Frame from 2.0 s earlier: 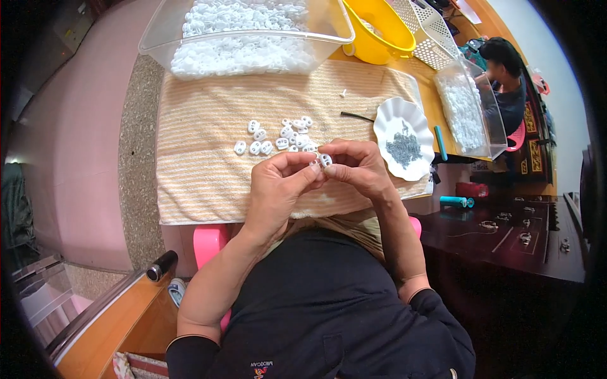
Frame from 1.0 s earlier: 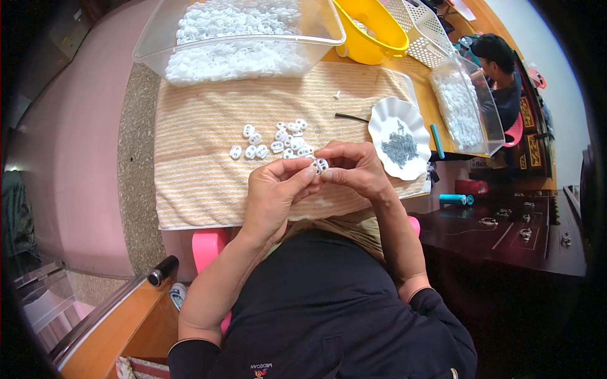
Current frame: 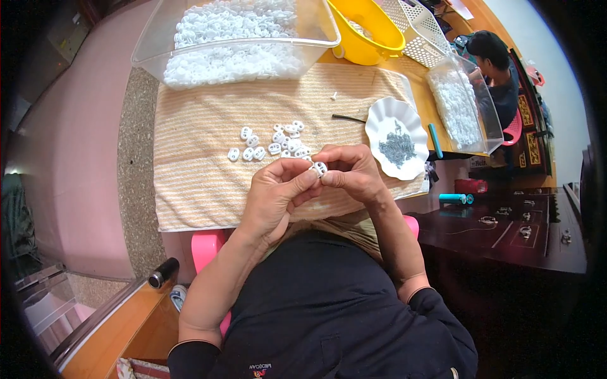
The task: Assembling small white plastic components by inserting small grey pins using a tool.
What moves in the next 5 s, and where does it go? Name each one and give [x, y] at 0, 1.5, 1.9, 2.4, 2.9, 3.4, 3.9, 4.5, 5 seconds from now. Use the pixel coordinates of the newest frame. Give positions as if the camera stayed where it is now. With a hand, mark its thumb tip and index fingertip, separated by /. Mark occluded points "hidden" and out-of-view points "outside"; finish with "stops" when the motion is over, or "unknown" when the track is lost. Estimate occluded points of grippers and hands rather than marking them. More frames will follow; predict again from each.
white oval plastic housing: [321, 169] [342, 153] [436, 26] hidden hidden hidden hidden hidden hidden
teal folding knife: [434, 140] [434, 140] [433, 139] [432, 136] [431, 135] [428, 134] [440, 137] [378, 199] [371, 208]
left hand: [310, 172]/[309, 167] [309, 172]/[307, 173] [312, 175]/[310, 175] [341, 271]/[331, 263] unknown
right hand: [323, 179]/[313, 160] [340, 158]/[340, 148] [421, 33]/[424, 27] [413, 89]/[412, 83] [437, 145]/[439, 141] [432, 144]/[433, 142] [443, 149]/[442, 145] [381, 218]/[377, 202] [377, 221]/[370, 211]

